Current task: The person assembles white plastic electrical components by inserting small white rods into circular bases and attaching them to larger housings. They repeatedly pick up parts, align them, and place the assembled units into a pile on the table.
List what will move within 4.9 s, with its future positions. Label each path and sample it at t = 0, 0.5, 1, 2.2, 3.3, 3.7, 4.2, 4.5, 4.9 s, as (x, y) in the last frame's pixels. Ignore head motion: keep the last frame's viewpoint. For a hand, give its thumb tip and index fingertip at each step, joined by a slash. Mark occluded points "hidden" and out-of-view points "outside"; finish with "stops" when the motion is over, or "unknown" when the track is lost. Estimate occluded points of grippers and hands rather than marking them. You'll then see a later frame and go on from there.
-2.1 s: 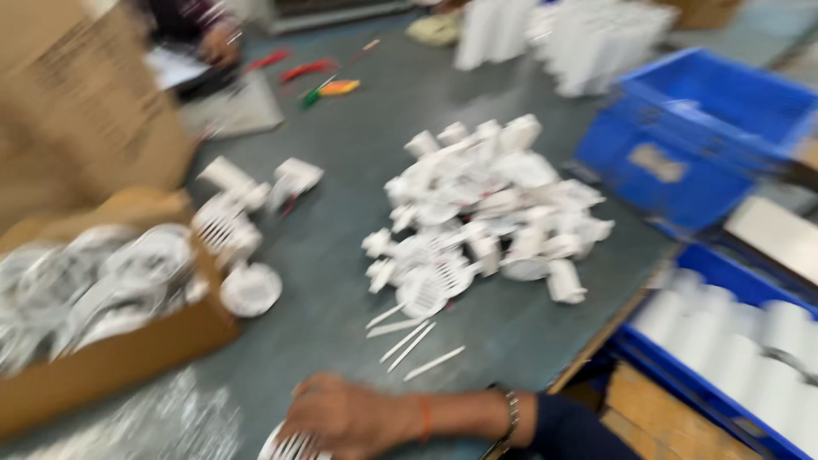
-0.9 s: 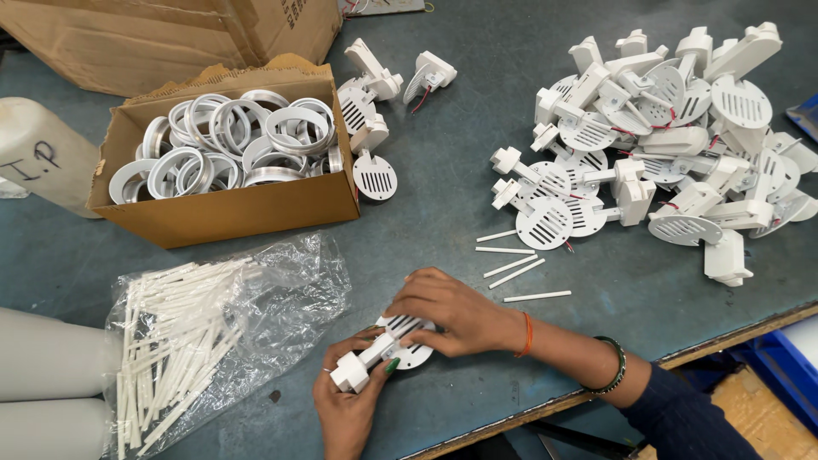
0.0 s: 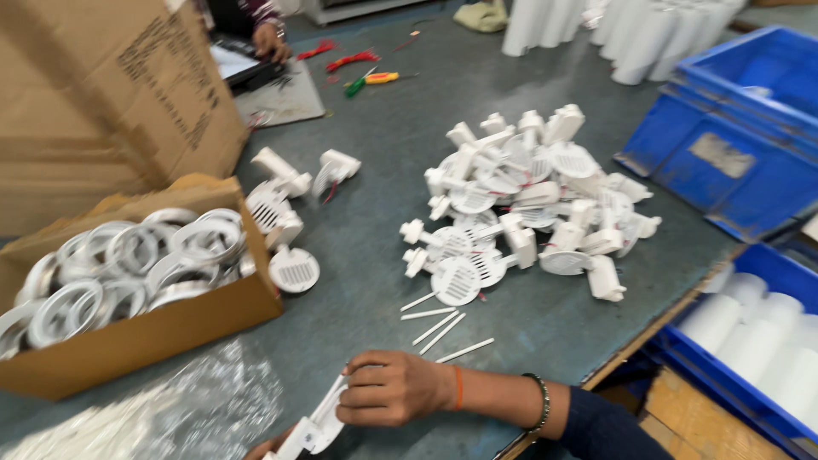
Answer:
white fixture with slotted disc: (317, 424) (433, 206) (426, 218) stops
white fixture with slotted disc: (266, 204) (266, 204) (266, 204) (266, 204) (323, 276) (344, 302) (311, 368) stops
white fixture with slotted disc: (332, 171) (332, 171) (332, 171) (332, 171) (374, 202) (372, 267) stops
white fixture with slotted disc: (290, 253) (290, 253) (290, 253) (290, 253) (290, 253) (286, 334) (276, 389) (257, 398) (257, 398)
thin white rod: (417, 302) (417, 302) (417, 302) (392, 332) (391, 331) (390, 329) (378, 316) (366, 308) (364, 316)
right hand: (352, 406)/(342, 404) (451, 224)/(452, 219) (441, 233)/(441, 224) (404, 328)/(395, 327) (404, 329)/(396, 325) (403, 328)/(400, 320) (386, 318)/(385, 312) (376, 309)/(369, 304) (374, 317)/(365, 311)

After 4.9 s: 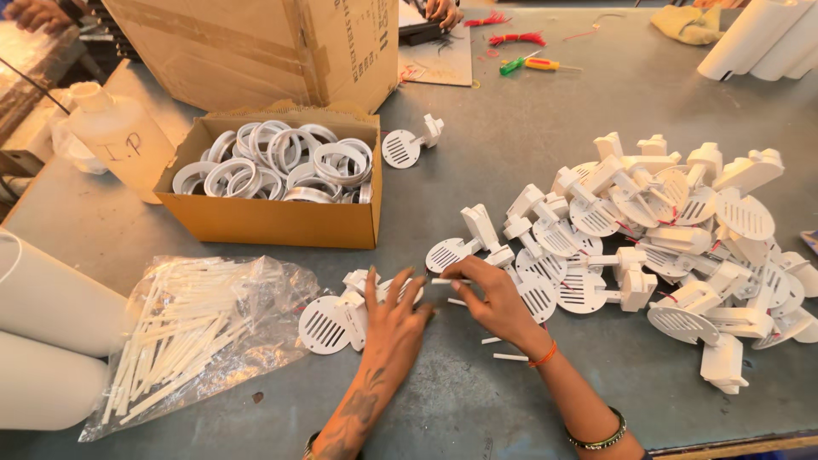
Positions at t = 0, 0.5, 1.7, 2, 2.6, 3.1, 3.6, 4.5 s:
white fixture with slotted disc: (381, 303) (367, 315) (366, 321) (367, 307) (366, 312) (383, 323) (376, 334) (368, 353)
thin white rod: (445, 281) (437, 286) (408, 328) (408, 319) (408, 321) hidden hidden (383, 349)
left hand: (425, 316)/(424, 303) (421, 324)/(422, 305) (399, 337)/(396, 328) (375, 334)/(389, 311) (371, 332)/(350, 309) (384, 340)/(377, 322) (384, 359)/(373, 323) (368, 376)/(368, 341)
right hand: (454, 285)/(448, 276) (446, 290)/(437, 282) (416, 330)/(412, 322) (416, 328)/(413, 317) (419, 325)/(416, 320) (427, 324)/(413, 315) (418, 331)/(400, 317) (398, 347)/(395, 342)

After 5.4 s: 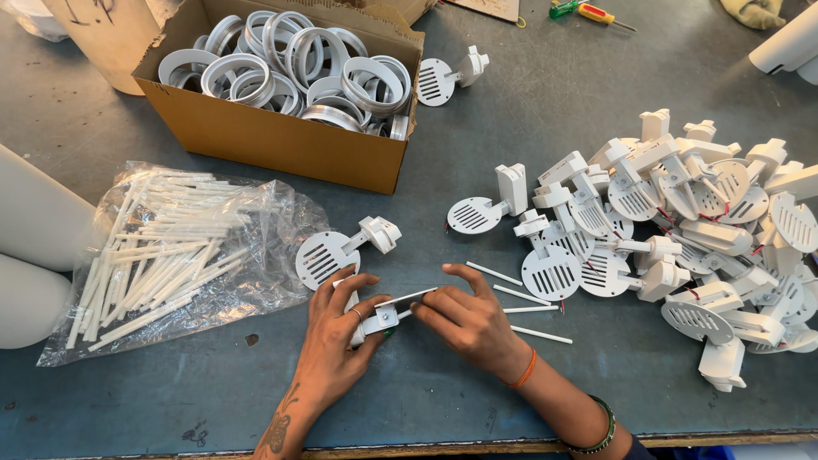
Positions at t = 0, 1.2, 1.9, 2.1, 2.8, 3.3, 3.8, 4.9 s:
white fixture with slotted disc: (383, 316) (374, 311) (376, 289) (501, 187) (598, 188) stops
white fixture with slotted disc: (491, 206) (491, 206) (491, 206) (491, 206) (491, 206) (492, 211) (491, 183) (482, 208)
white fixture with slotted disc: (343, 250) (343, 250) (343, 250) (371, 242) (381, 243) (390, 239) (380, 243) (370, 242)
thin white rod: (495, 273) (495, 273) (495, 273) (495, 273) (495, 273) (495, 273) (495, 273) (523, 229)
left hand: (382, 337)/(387, 303) (371, 332)/(370, 300) (352, 293)/(356, 272) (347, 294)/(339, 263) (367, 317)/(371, 292) (385, 260)/(382, 223) (378, 260)/(363, 224) (470, 201)/(471, 191)
right hand: (420, 313)/(416, 309) (434, 309)/(431, 303) (452, 288)/(451, 277) (570, 232)/(571, 223) (572, 214)/(574, 207) (488, 248)/(486, 239) (498, 241)/(494, 219) (515, 231)/(521, 228)

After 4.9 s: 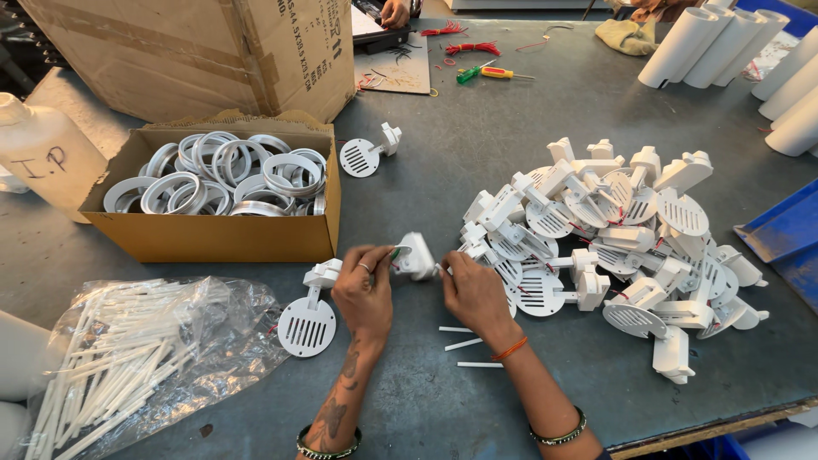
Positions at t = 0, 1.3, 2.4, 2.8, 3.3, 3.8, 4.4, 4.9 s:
white fixture with slotted disc: (409, 258) (296, 399) (294, 406) (283, 420) (307, 395) (317, 375) stops
thin white rod: (442, 270) (385, 337) (369, 352) (363, 358) (355, 378) (353, 373) (346, 374) (340, 375)
left hand: (388, 255)/(387, 246) (351, 384)/(342, 360) (350, 372)/(349, 360) (350, 390)/(349, 367) (340, 409)/(329, 384) (350, 391)/(340, 358) (350, 395)/(338, 354) (343, 393)/(335, 352)
right hand: (443, 272)/(448, 269) (392, 344)/(384, 337) (384, 354)/(373, 348) (377, 359)/(366, 351) (374, 376)/(359, 373) (383, 371)/(363, 367) (358, 379)/(354, 368) (360, 372)/(359, 362)

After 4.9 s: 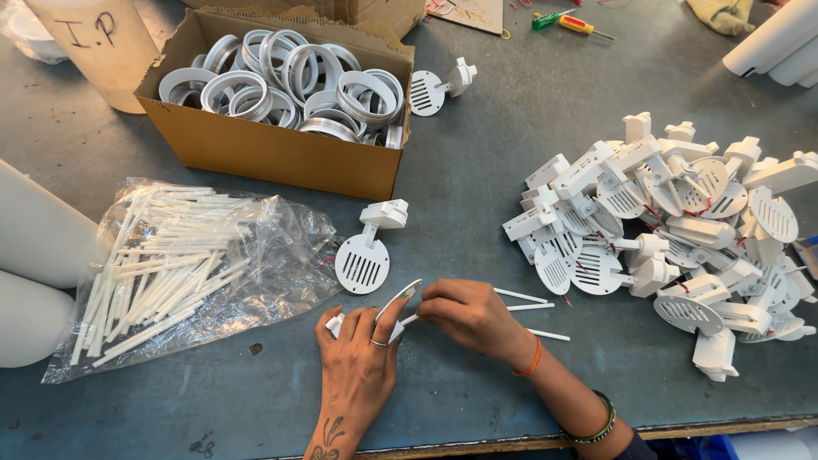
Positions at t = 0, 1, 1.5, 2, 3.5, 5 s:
white fixture with slotted disc: (373, 316) (374, 316) (384, 326) (625, 176) (656, 174) (656, 174)
thin white rod: (409, 319) (406, 323) (424, 332) hidden hidden hidden
thin white rod: (520, 295) (520, 295) (520, 295) (520, 295) (500, 270) (452, 279)
left hand: (396, 336)/(400, 295) (390, 338)/(401, 294) (397, 348)/(410, 306) (390, 336)/(375, 297) (364, 271)/(369, 267) (415, 288)/(419, 276)
right hand: (421, 319)/(422, 309) (422, 330)/(422, 304) (426, 313)/(420, 300) (650, 201)/(642, 197) (507, 273)/(508, 269) (431, 294)/(435, 282)

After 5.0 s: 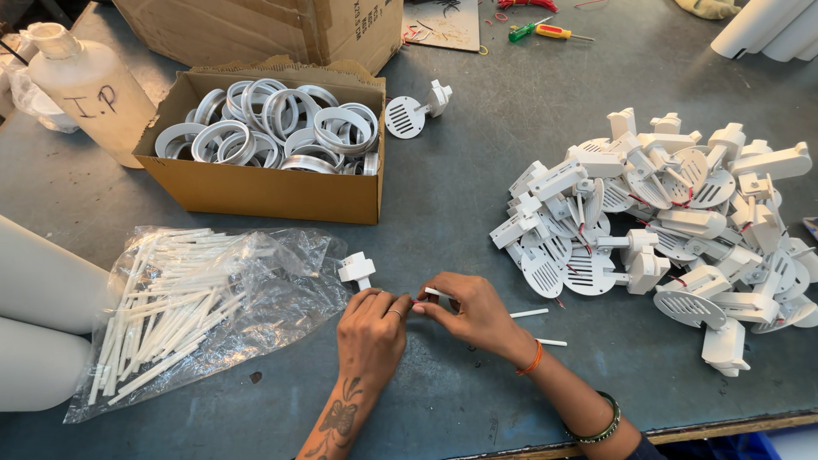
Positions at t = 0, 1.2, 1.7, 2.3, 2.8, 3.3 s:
thin white rod: (437, 294) (422, 284) (439, 294) (444, 287) (420, 288) (417, 292)
left hand: (402, 306)/(405, 293) (387, 300)/(386, 294) (396, 307)/(396, 300) (406, 314)/(409, 304) (392, 303)/(394, 292) (393, 305)/(397, 292)
right hand: (416, 310)/(421, 298) (435, 288)/(415, 276) (416, 304)/(414, 301) (423, 299)/(421, 308) (435, 293)/(411, 278) (440, 290)/(420, 285)

